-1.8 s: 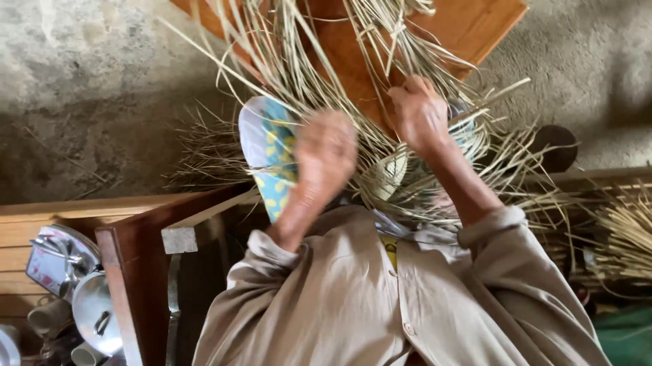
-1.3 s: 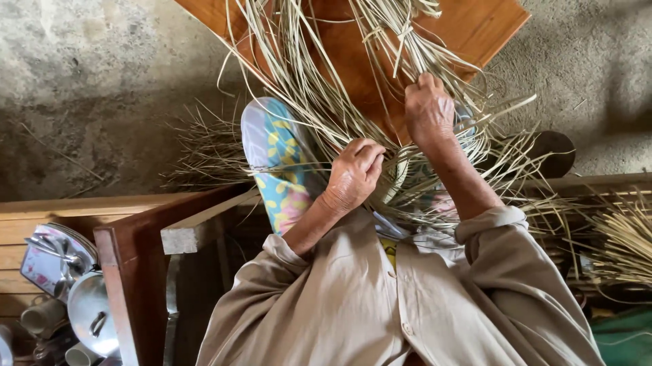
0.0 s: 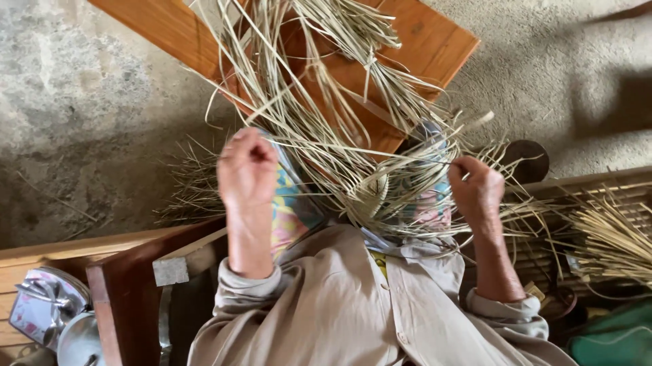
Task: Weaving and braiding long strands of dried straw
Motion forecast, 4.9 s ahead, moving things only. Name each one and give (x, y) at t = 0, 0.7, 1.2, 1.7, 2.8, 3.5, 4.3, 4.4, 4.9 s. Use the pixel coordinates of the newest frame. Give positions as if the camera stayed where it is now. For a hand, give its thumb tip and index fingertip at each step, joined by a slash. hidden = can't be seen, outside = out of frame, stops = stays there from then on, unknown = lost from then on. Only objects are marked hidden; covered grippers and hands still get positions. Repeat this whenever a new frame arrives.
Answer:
woven straw piece with long loose strands: (369, 196) (372, 188) (378, 192) (382, 192) (371, 195) stops
left hand: (257, 135)/(248, 148) (410, 221)/(418, 221) (365, 194)/(362, 203) (372, 187)/(375, 192) (363, 175)/(366, 174) (359, 187)/(363, 185) (311, 178)/(310, 179) (334, 187)/(333, 187) (327, 175)/(325, 177)
right hand: (454, 166)/(451, 163) (441, 200)/(418, 183) (469, 191)/(441, 161) (396, 180)/(393, 177) (393, 175)/(389, 179) (382, 194)/(382, 194) (480, 168)/(474, 157) (424, 178)/(415, 163) (401, 195)/(397, 188)

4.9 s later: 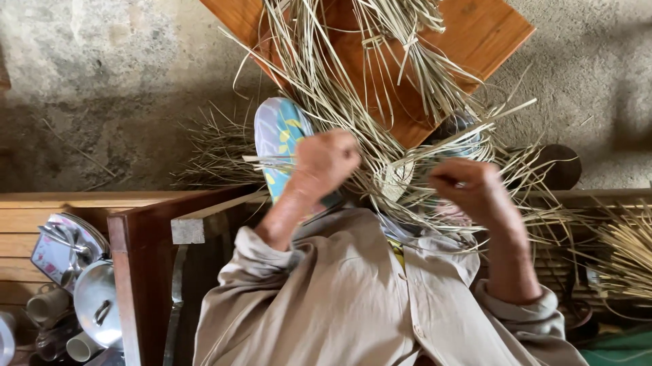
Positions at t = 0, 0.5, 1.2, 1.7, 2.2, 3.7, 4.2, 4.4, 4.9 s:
left hand: (354, 156)/(351, 158) (291, 131)/(308, 138) (293, 52)/(290, 62) (277, 44)/(272, 47) (253, 40)/(231, 39) (372, 175)/(368, 176) stops
right hand: (430, 184)/(426, 177) (482, 170)/(482, 172) (472, 225)/(468, 214) (550, 276)/(546, 268) (565, 240)/(558, 234) (382, 206)/(380, 194) (375, 212)/(375, 185) (372, 215)/(375, 185) (396, 201)/(412, 159)

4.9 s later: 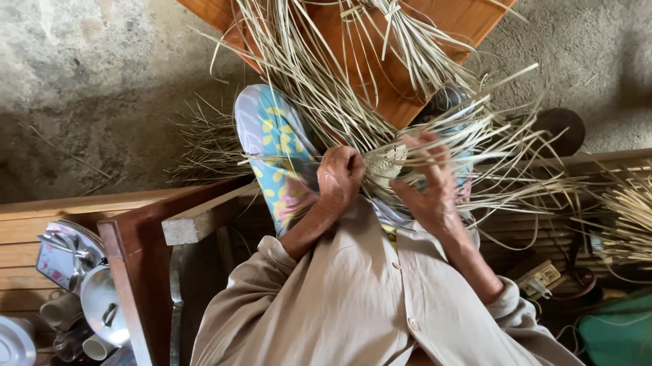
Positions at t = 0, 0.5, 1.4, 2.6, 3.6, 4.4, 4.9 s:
left hand: (360, 158)/(356, 157) (358, 160)/(353, 160) (362, 156)/(362, 155) (365, 157)/(367, 156) (370, 155)/(373, 156) (374, 150)/(370, 151) (374, 151)/(366, 147)
right hand: (387, 185)/(401, 140) (353, 155)/(354, 147) (363, 154)/(354, 147) (365, 148)/(378, 148) (376, 161)/(367, 155) (394, 160)/(391, 160) (553, 141)/(649, 150)

